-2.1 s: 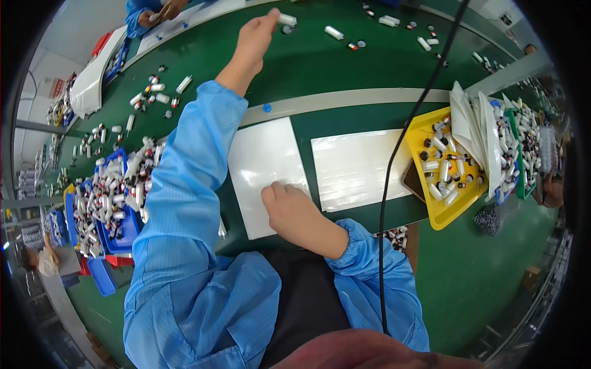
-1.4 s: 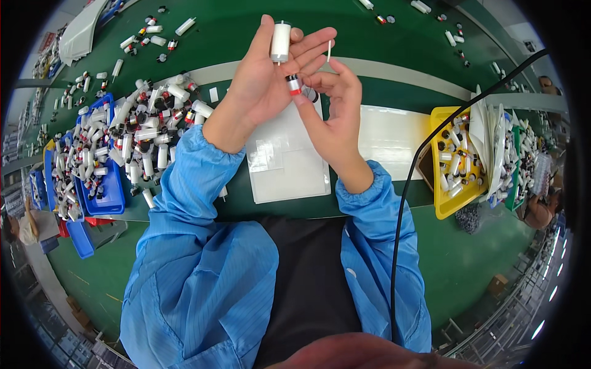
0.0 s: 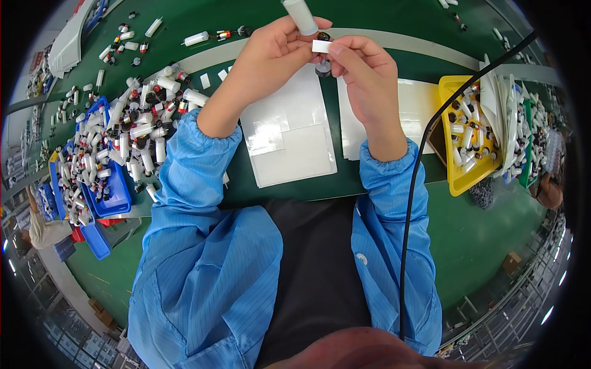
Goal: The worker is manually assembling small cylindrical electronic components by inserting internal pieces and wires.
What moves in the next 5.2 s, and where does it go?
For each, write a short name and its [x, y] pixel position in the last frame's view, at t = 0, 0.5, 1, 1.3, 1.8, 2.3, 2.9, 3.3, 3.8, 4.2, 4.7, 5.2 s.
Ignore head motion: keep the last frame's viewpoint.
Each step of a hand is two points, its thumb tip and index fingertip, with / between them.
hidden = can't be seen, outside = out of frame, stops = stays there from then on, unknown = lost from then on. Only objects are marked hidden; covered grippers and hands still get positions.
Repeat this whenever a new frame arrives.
white cylindrical component with wired parts: [300, 16] [307, 22] [346, 43] [310, 32] [362, 63] [326, 75] [181, 27] [141, 24] stops
white cylindrical component with wired parts: hidden hidden hidden hidden hidden hidden hidden outside outside [268, 13] outside [283, 9]
small white adhesive strip: hidden hidden hidden hidden hidden hidden hidden hidden hidden [308, 28] [342, 26] [339, 40]
left hand: [317, 48]/[326, 24] [307, 36]/[324, 29] [316, 41]/[330, 31] [317, 44]/[321, 33] [319, 44]/[328, 30] [318, 55]/[331, 32] [160, 29]/[154, 17] outside outside [254, 3]/[289, 13] [318, 43]/[325, 16] [311, 41]/[323, 15]
right hand: [338, 49]/[333, 43] [332, 50]/[336, 45] [330, 53]/[335, 48] [330, 54]/[337, 48] [331, 51]/[346, 40] [348, 51]/[332, 39] [299, 135]/[294, 128] [294, 148]/[281, 130] [290, 145]/[286, 136] [284, 80]/[318, 39] [323, 57]/[346, 38] [332, 57]/[347, 37]

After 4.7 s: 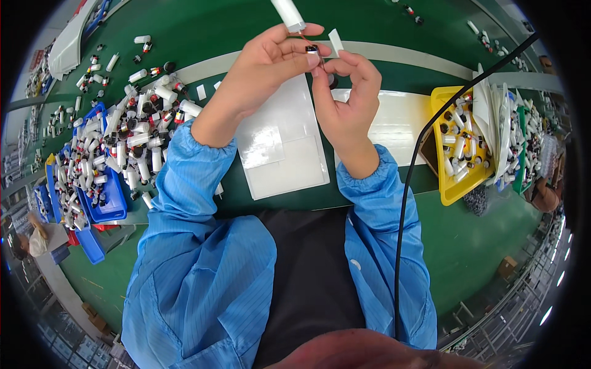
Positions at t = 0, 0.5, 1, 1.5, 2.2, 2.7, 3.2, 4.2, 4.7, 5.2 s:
white cylindrical component with wired parts: [288, 14] [279, 24] [296, 33] [303, 38] [284, 61] [276, 60] [147, 41] hidden hidden hidden
white cylindrical component with wired parts: hidden hidden hidden hidden hidden hidden outside outside [255, 27] [263, 35]
small white adhesive strip: [336, 42] [332, 55] [319, 69] [315, 67] [322, 62] [323, 73] hidden hidden hidden hidden
left hand: [312, 58]/[320, 30] [305, 56]/[318, 30] [308, 67]/[328, 40] [309, 73]/[330, 45] [314, 63]/[321, 41] [317, 71]/[335, 40] [146, 34]/[142, 26] outside [239, 7]/[269, 9] [244, 22]/[288, 26]
right hand: [317, 71]/[340, 54] [325, 73]/[341, 53] [331, 70]/[328, 63] [327, 68]/[325, 65] [331, 62]/[330, 57] [323, 68]/[315, 59] [291, 156]/[288, 154] [289, 165]/[289, 157] [283, 89]/[319, 36] [282, 97]/[316, 43]

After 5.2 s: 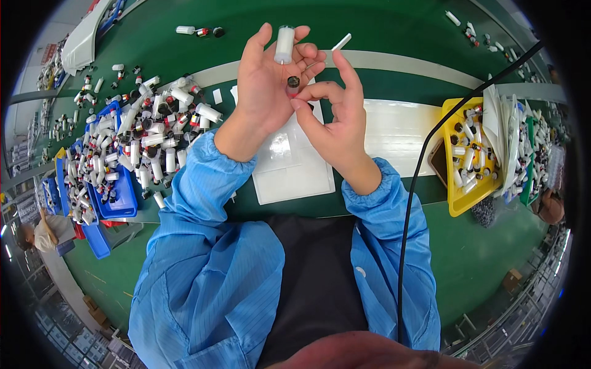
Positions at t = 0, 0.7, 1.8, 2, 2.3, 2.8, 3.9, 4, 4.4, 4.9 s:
white cylindrical component with wired parts: [284, 44] [299, 29] [292, 49] [298, 51] [303, 50] [305, 55] hidden hidden hidden hidden
small white adhesive strip: [342, 42] [370, 42] [334, 84] [324, 85] [325, 83] [328, 79] hidden hidden hidden hidden
left hand: [264, 29]/[306, 35] [318, 67]/[326, 45] [316, 69]/[335, 60] [318, 74]/[337, 64] [318, 75]/[338, 64] [326, 82]/[342, 68] [260, 31]/[263, 17] [242, 30]/[243, 17] [197, 17]/[199, 2] outside
right hand: [299, 104]/[333, 53] [329, 87]/[364, 53] [349, 85]/[346, 77] [335, 84]/[335, 75] [334, 84]/[337, 76] [336, 81]/[341, 75] [338, 121]/[338, 117] [325, 135]/[327, 128] [309, 166]/[302, 154] [310, 165]/[309, 151]

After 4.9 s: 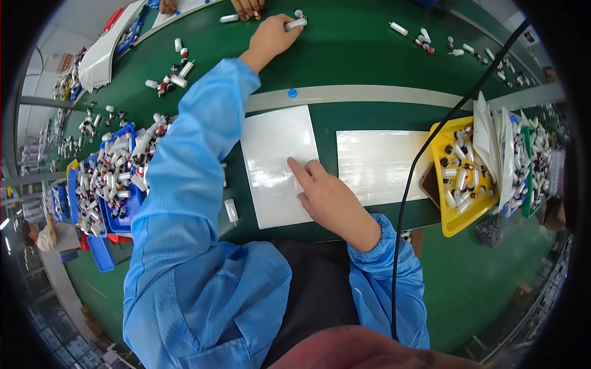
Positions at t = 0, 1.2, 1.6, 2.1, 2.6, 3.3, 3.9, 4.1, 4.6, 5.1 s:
white cylindrical component with wired parts: [295, 24] [300, 68] [300, 66] [283, 82] [284, 89] [296, 99] [300, 103] [298, 102] [316, 98] [240, 38]
small white adhesive strip: hidden [356, 77] [359, 75] [347, 75] [340, 83] [321, 108] [324, 108] [324, 107] hidden hidden
left hand: [299, 27]/[289, 21] [316, 93]/[332, 76] [323, 98]/[331, 82] [321, 108]/[320, 87] [318, 105]/[324, 86] [321, 114]/[330, 96] [321, 111]/[332, 98] [322, 107]/[334, 95] [314, 84]/[313, 63] [309, 31]/[316, 15]
right hand: [305, 193]/[305, 181] [324, 116]/[354, 88] [329, 113]/[357, 85] [323, 117]/[348, 86] [326, 113]/[343, 93] [330, 109]/[332, 102] [329, 107]/[332, 103] [331, 107]/[337, 100] [354, 109]/[349, 101] [299, 199]/[296, 181]

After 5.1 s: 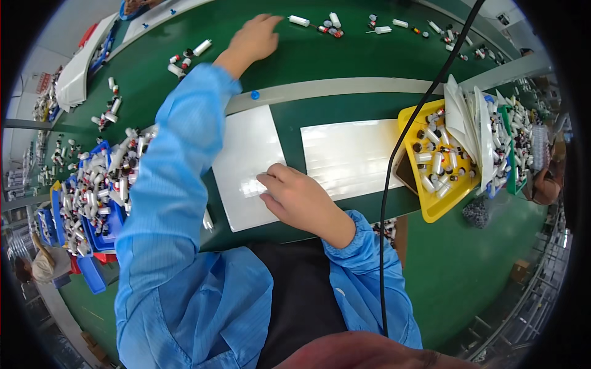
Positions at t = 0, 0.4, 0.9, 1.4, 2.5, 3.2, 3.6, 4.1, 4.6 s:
white cylindrical component with wired parts: [298, 20] [277, 54] [247, 110] [249, 103] [240, 84] [246, 97] [249, 102] [243, 111] [155, 75]
small white adhesive strip: hidden hidden hidden hidden [304, 73] [282, 105] [278, 107] [280, 106] hidden
left hand: [269, 33]/[275, 16] [303, 19]/[294, 15] [231, 62]/[247, 80] [252, 81]/[267, 99] [274, 105]/[281, 88] [275, 106]/[283, 90] [279, 111]/[285, 94] [272, 107]/[279, 92] [182, 73]/[175, 57]
right hand: [268, 199]/[263, 182] [271, 201]/[272, 195] [284, 188]/[276, 176] [284, 192]/[279, 184] [283, 117]/[304, 81] [293, 107]/[293, 100] [286, 105]/[288, 99] [288, 101]/[284, 100] [290, 191]/[286, 187]

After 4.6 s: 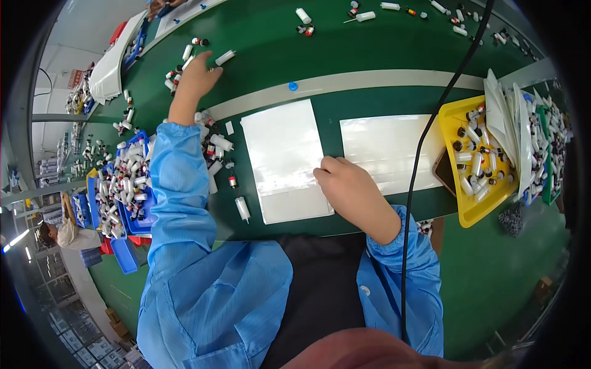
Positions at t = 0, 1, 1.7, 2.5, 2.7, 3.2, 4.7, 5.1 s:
white cylindrical component with wired parts: [303, 16] [268, 46] [294, 54] [294, 59] [297, 60] [294, 81] [214, 78] [214, 78]
small white adhesive strip: hidden hidden [307, 69] [342, 71] [318, 91] [312, 93] hidden hidden
left hand: [221, 63]/[213, 48] [258, 55]/[279, 59] [275, 67]/[306, 68] [303, 89]/[309, 61] [306, 91]/[312, 65] [308, 95]/[314, 69] [213, 63]/[206, 52] [296, 27]/[288, 14]
right hand: [330, 184]/[326, 179] [327, 184]/[325, 180] [306, 119]/[309, 93] [335, 91]/[350, 72] [330, 91]/[330, 82] [321, 89]/[322, 85] [287, 207]/[280, 199] [288, 210]/[283, 201]

